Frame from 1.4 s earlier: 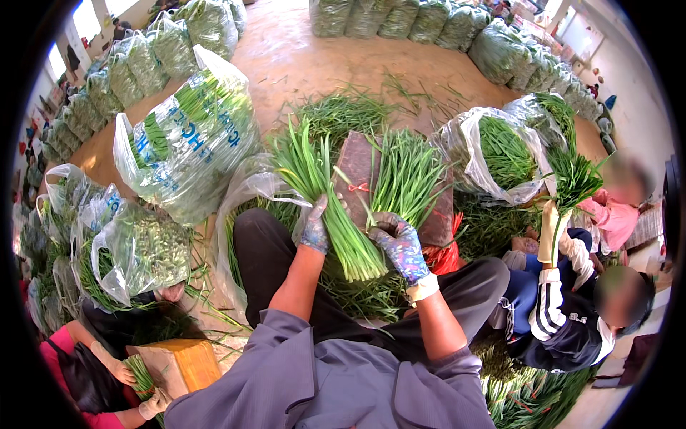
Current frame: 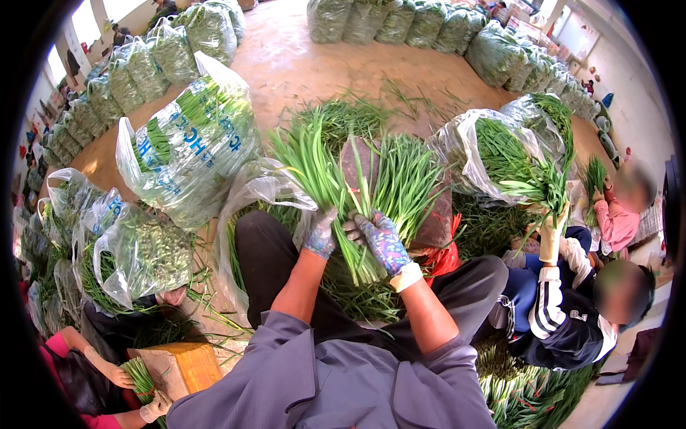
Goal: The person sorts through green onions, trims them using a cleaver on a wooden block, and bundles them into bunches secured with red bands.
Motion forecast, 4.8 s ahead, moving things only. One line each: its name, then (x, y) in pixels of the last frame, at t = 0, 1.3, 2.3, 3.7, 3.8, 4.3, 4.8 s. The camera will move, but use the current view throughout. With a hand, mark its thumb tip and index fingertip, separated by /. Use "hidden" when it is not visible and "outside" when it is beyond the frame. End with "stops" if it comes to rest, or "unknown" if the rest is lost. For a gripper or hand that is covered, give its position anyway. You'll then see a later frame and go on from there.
bunch of green onions: (327, 198) (306, 192) (298, 194) (295, 191) (296, 190) (309, 176) (346, 194)
left hand: (329, 205)/(350, 214) (304, 188)/(324, 181) (294, 187)/(299, 181) (297, 185)/(300, 178) (304, 185)/(304, 172) (329, 188)/(333, 180) (336, 208)/(357, 203)
right hand: (358, 218)/(350, 217) (344, 217)/(345, 208) (408, 196)/(404, 192) (361, 229)/(355, 225) (367, 235)/(362, 230) (342, 244)/(362, 193) (354, 240)/(353, 227)

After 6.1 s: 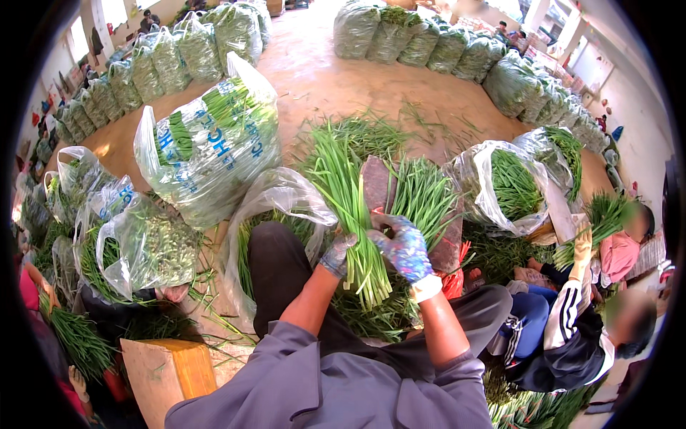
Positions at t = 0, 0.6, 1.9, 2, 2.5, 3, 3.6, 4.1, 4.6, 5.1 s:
bunch of green onions: (349, 209) (341, 203) (312, 213) (315, 212) (323, 211) (317, 204) (314, 204) (323, 204) (321, 209) (315, 203)
left hand: (357, 237)/(377, 222) (356, 238)/(362, 221) (326, 210)/(320, 196) (328, 213)/(325, 198) (335, 213)/(340, 208) (337, 216)/(345, 210) (339, 215)/(346, 210) (345, 220)/(359, 224) (338, 214)/(341, 208) (339, 214)/(342, 209)
right hand: (373, 234)/(380, 220) (363, 222)/(365, 215) (374, 257)/(381, 250) (381, 256)/(378, 255) (386, 254)/(385, 247) (361, 251)/(368, 241) (364, 242)/(371, 231) (366, 228)/(363, 226) (417, 302)/(413, 302) (352, 253)/(360, 245)

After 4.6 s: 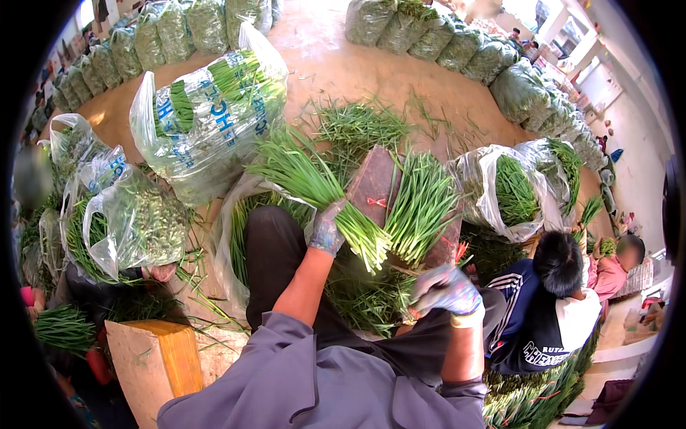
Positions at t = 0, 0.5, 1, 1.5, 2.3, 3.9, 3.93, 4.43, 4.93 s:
bunch of green onions: (324, 195) (317, 188) (325, 189) (301, 201) (303, 198) (328, 198) (333, 195) (386, 190) (429, 206)
left hand: (340, 201)/(344, 196) (342, 202)/(345, 196) (355, 200)/(357, 198) (325, 196)/(327, 197) (322, 192)/(325, 189) (344, 208)/(355, 207) (344, 209)/(355, 208) (378, 200)/(385, 199) (410, 226)/(380, 202)
right hand: (421, 299)/(416, 298) (355, 243)/(363, 235) (386, 260)/(389, 261) (364, 260)/(366, 261) (368, 259)/(371, 255) (342, 267)/(375, 223) (341, 267)/(376, 224) (368, 253)/(379, 232) (432, 236)/(450, 222)

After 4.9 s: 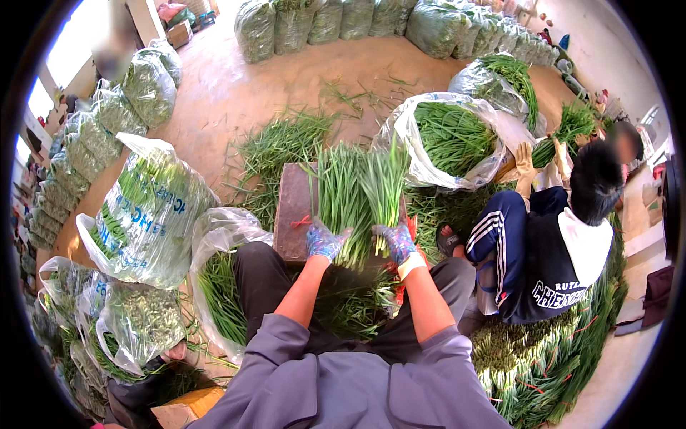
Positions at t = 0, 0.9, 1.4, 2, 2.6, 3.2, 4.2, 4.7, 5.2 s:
bunch of green onions: (359, 198) (341, 204) (345, 201) (343, 200) (330, 198) (333, 203) (326, 204) (339, 208) (362, 214)
loose pile of green onions: (362, 198) (348, 204) (354, 200) hidden hidden hidden hidden hidden hidden
red band: (301, 222) (301, 222) (301, 222) (301, 222) (301, 222) (301, 222) (301, 222) (301, 218) (321, 219)
left hand: (348, 228)/(312, 216) (318, 229)/(299, 227) unknown
right hand: (373, 228)/(389, 204) (354, 235)/(366, 226) (367, 226)/(370, 220) (333, 247)/(355, 232) (348, 233)/(346, 222) (361, 242)/(361, 238) (362, 238)/(365, 227) (358, 257)/(358, 254) (348, 254)/(349, 257)

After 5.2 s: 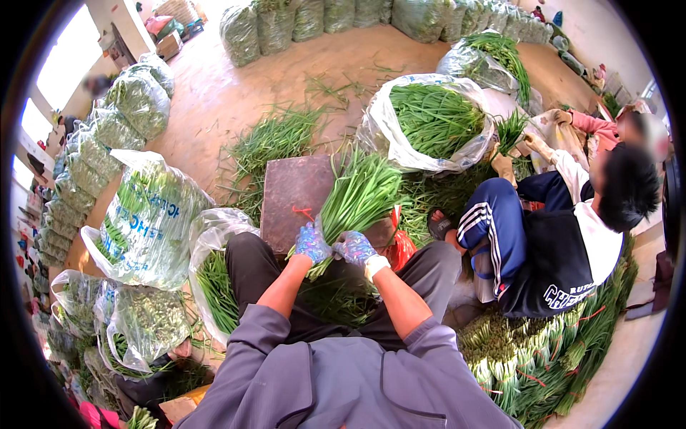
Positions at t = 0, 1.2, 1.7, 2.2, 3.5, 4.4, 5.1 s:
red band: (304, 212) (321, 230) (318, 230) (323, 229) (312, 226) (313, 227) (318, 223)
left hand: (335, 253)/(314, 214) (306, 209)/(294, 216) (306, 218)/(297, 218) (300, 223)/(296, 224) (314, 230)/(313, 225) (312, 226)/(314, 226) (330, 221)/(329, 221)
right hand: (333, 245)/(335, 249) (325, 239)/(326, 236) (326, 238)/(328, 234) (329, 234)/(331, 231) (319, 233)/(323, 231) (316, 230)/(320, 229) (327, 223)/(329, 218)

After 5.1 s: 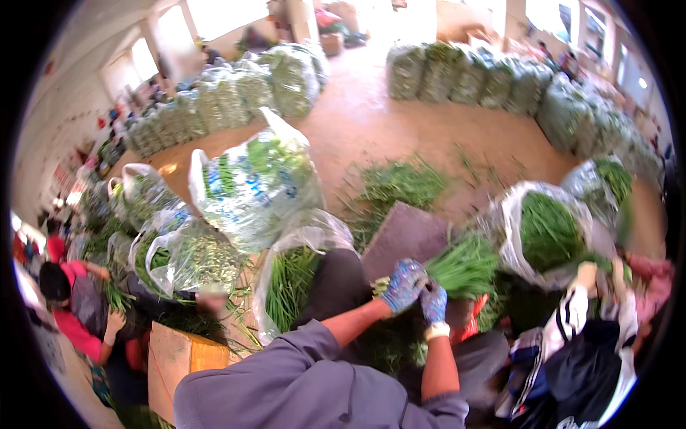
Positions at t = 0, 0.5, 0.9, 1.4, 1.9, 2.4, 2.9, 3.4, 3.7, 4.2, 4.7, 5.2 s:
bunch of green onions: (445, 272) (440, 272) (432, 263) (419, 263) (415, 262) (419, 264) (415, 248) (397, 260) (372, 288) (376, 265) (466, 248) (446, 271)
red band: (411, 278) (415, 277) (412, 274) (404, 276) (400, 276) (404, 279) (396, 269) hidden hidden hidden hidden (416, 270)
left hand: (423, 281)/(423, 281) (407, 301)/(402, 266) (408, 289)/(406, 274) (407, 292)/(402, 279) (398, 288)/(397, 281) (402, 300)/(392, 277) (391, 295)/(398, 271) (391, 294)/(398, 261) (390, 290)/(395, 259) (388, 285)/(391, 255) (417, 275)/(420, 251) (417, 264)/(411, 232)
right hand: (417, 281)/(420, 277) (411, 279)/(405, 283) (430, 275)/(430, 276) (415, 286)/(413, 286) (392, 331)/(393, 328) (409, 291)/(413, 291) (406, 281)/(404, 273) (402, 287)/(424, 257) (404, 275)/(410, 257) (391, 278)/(401, 258) (414, 280)/(421, 272) (405, 301)/(412, 296)

